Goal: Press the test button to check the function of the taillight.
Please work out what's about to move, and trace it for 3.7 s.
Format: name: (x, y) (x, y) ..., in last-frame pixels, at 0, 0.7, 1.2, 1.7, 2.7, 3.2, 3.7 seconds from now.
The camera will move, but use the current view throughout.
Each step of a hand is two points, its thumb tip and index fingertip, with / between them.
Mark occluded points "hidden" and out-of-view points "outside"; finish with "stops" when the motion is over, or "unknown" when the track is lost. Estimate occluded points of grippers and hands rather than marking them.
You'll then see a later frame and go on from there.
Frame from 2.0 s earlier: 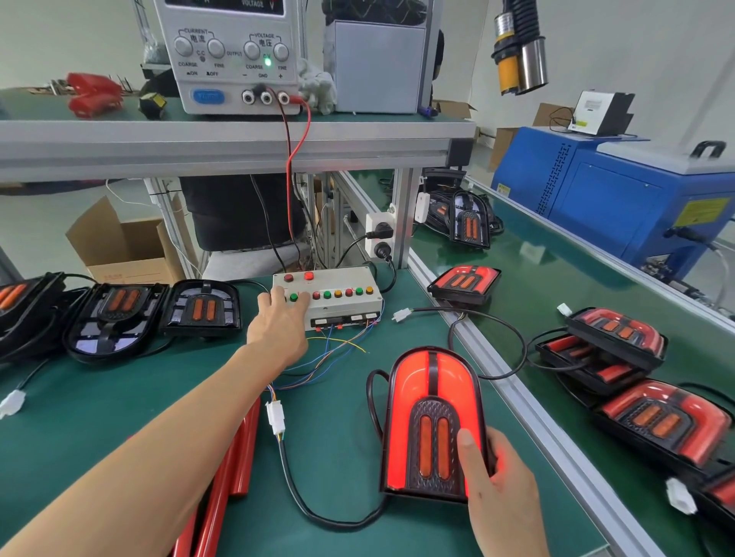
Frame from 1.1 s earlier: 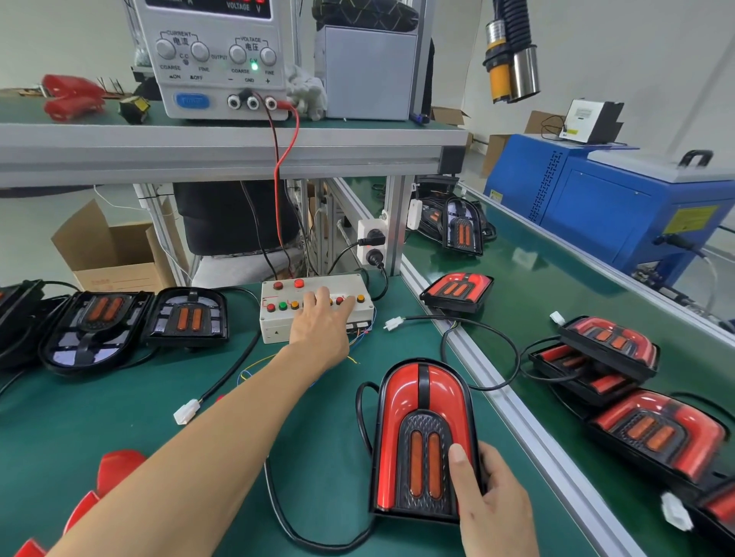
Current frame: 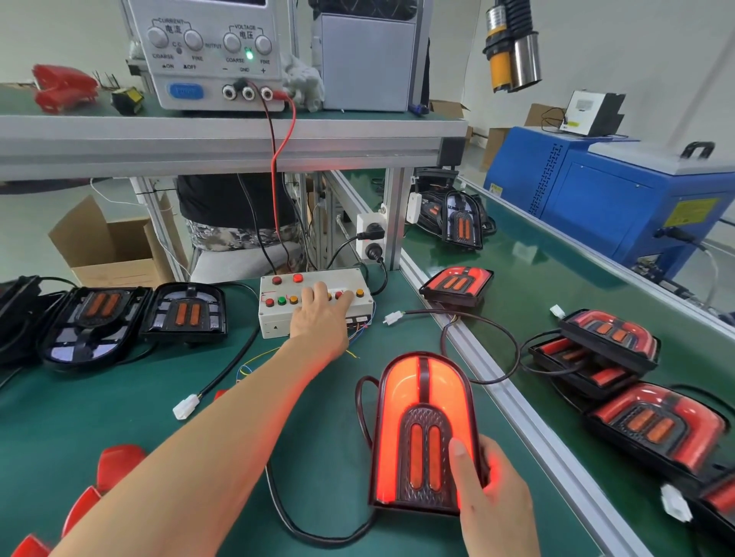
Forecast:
taillight with red cover: (424, 434) (425, 435) (429, 431) (438, 443) stops
white test connector with colored wires: (261, 420) (261, 420) (263, 415) (292, 411) (296, 420) (292, 420) (286, 433)
left hand: (332, 328)/(347, 292) (268, 364)/(270, 376) (248, 413)/(268, 402) (285, 413)/(298, 403) (290, 422)/(298, 418) (289, 425)/(295, 425) (274, 421)/(288, 417)
right hand: (459, 446)/(451, 437) (455, 437)/(447, 451) (460, 432)/(465, 440) (277, 427)/(289, 415) (292, 422)/(301, 419) (289, 424)/(298, 422) (288, 457)/(296, 454)

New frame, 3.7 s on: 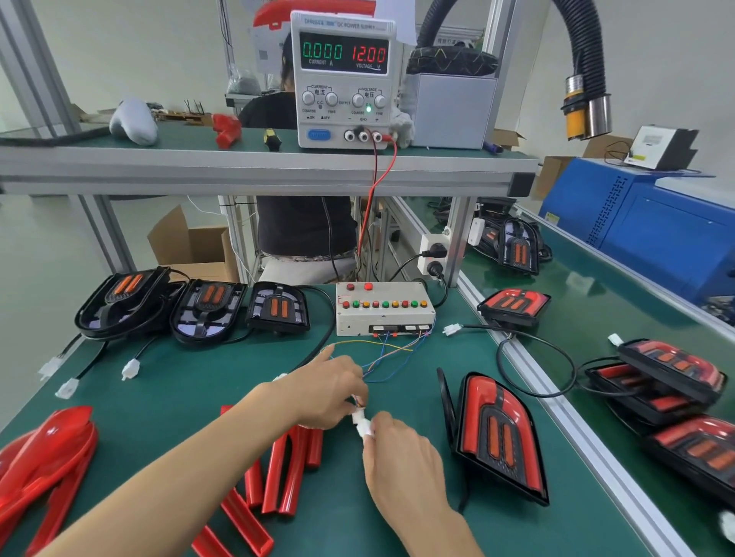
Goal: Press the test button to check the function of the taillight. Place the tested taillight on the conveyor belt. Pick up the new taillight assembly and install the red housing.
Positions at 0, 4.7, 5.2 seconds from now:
white test connector with colored wires: (358, 416) (391, 425) (391, 425)
left hand: (354, 401)/(364, 401) (252, 498)/(261, 486) unknown
right hand: (369, 429)/(374, 430) (378, 499)/(372, 499) unknown

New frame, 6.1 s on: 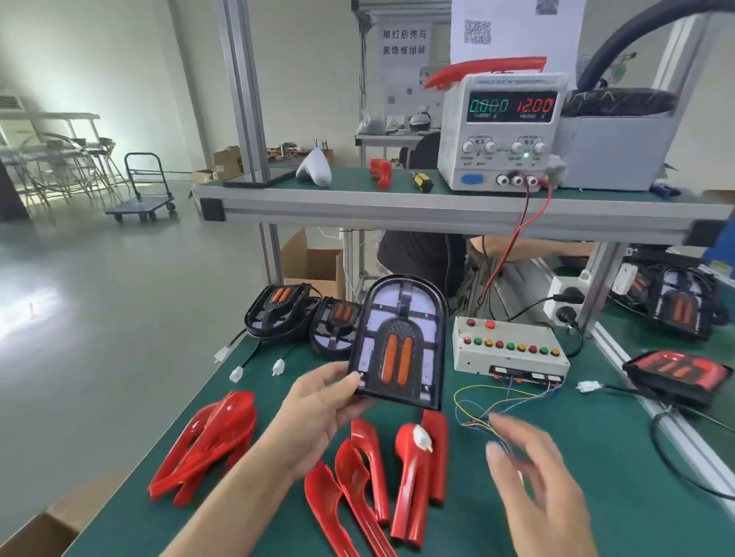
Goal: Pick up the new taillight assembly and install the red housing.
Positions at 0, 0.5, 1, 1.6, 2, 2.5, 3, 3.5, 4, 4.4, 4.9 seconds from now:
black taillight assembly: (434, 403) (463, 464) (474, 517) (483, 510) (481, 510) (480, 513) (475, 511) stops
curved red housing piece: hidden hidden hidden (207, 449) (210, 442) (214, 439) (402, 505) (453, 488) (448, 480) (455, 482) (454, 494)

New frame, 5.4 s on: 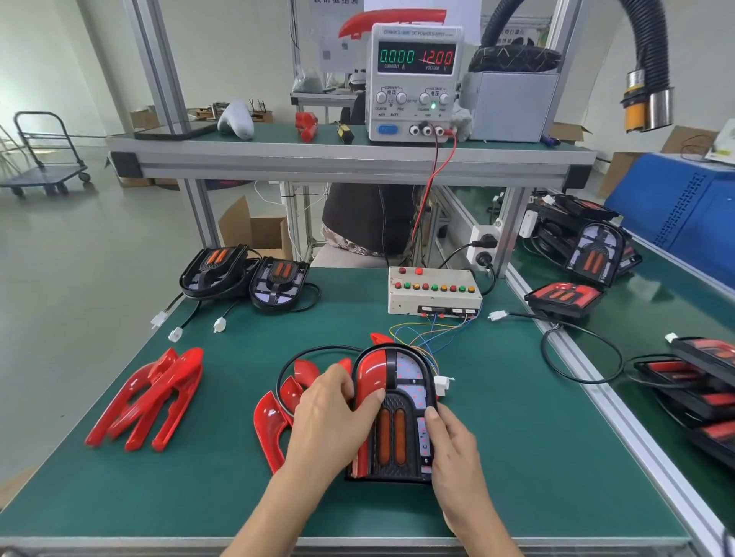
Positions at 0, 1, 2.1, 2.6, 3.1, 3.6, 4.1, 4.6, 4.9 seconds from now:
black taillight assembly: (392, 413) (408, 356) (400, 367) (403, 366) (405, 366) (410, 366) (410, 366) (308, 306) (298, 308)
curved red housing piece: (365, 400) (377, 356) (365, 364) (368, 362) (369, 362) (375, 360) (375, 360) (274, 307) (263, 311)
left hand: (380, 388)/(347, 397) (392, 338)/(395, 345) (357, 327)/(381, 340) (360, 326)/(385, 338) (378, 342)/(389, 338) (381, 352)/(391, 347) (387, 365)/(390, 355) (285, 307)/(296, 292) (274, 308)/(285, 295)
right hand: (425, 406)/(404, 397) (385, 413)/(380, 407) (383, 420)/(380, 422) (380, 420)/(377, 427) (385, 417)/(385, 424) (390, 415)/(385, 419) (390, 412)/(386, 414) (331, 455)/(326, 457) (253, 537)/(287, 495)

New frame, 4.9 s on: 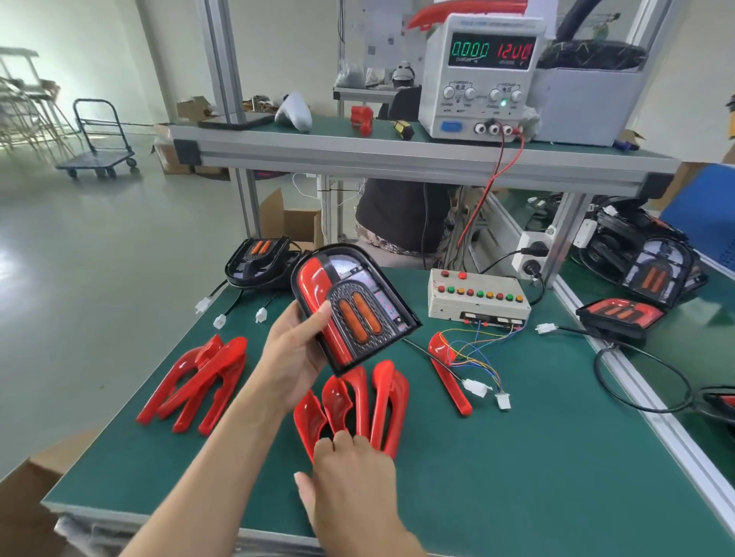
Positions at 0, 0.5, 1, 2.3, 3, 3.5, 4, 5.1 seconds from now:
black taillight assembly: (353, 307) (361, 333) (389, 379) (394, 383) (395, 382) (392, 391) stops
curved red housing piece: (322, 308) (331, 333) (361, 376) (364, 381) (366, 380) (363, 398) stops
curved red housing piece: (310, 431) (359, 451) (420, 338) (429, 356) (433, 352) (428, 361) stops
left hand: (330, 306)/(339, 292) (342, 336)/(345, 316) (378, 379)/(377, 358) (384, 385)/(380, 360) (387, 385)/(383, 360) (381, 323)/(367, 346) (390, 325)/(370, 341) (384, 328)/(367, 344)
right hand: (295, 535)/(332, 496) (409, 472)/(393, 475) (427, 358)/(431, 355) (432, 378)/(440, 354) (443, 388)/(426, 383) (430, 400)/(425, 379) (432, 399)/(424, 378) (429, 400)/(418, 387)

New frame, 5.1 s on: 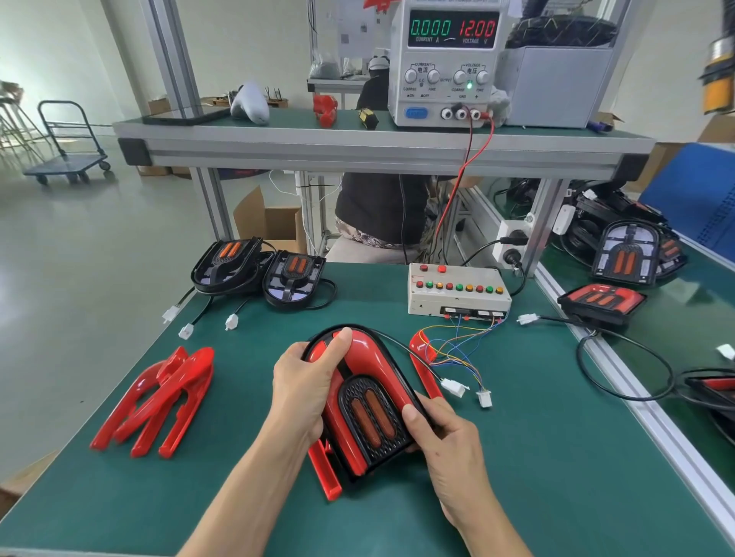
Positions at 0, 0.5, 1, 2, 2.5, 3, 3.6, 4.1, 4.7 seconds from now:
black taillight assembly: (365, 400) (366, 400) (368, 400) (372, 407) (382, 411) (386, 411) (401, 403) (528, 436) (553, 446)
curved red housing piece: (334, 408) (335, 408) (337, 409) (337, 413) (349, 416) (353, 416) (363, 402) (493, 427) (516, 436)
curved red housing piece: (388, 371) (388, 371) (392, 374) (398, 384) (411, 395) (415, 396) (430, 389) (557, 418) (585, 433)
left hand: (352, 332)/(337, 348) (353, 331)/(342, 349) (367, 351)/(340, 349) (368, 354)/(351, 345) (386, 362)/(367, 347) (383, 353)/(371, 349) (374, 340)/(383, 352) (389, 338)/(393, 341) (395, 355)/(398, 343)
right hand: (402, 407)/(393, 392) (405, 404)/(392, 397) (408, 403)/(392, 402) (409, 385)/(417, 429) (387, 354)/(381, 358) (389, 357)/(384, 358) (426, 353)/(399, 367) (551, 447)/(533, 442) (575, 446)/(569, 464)

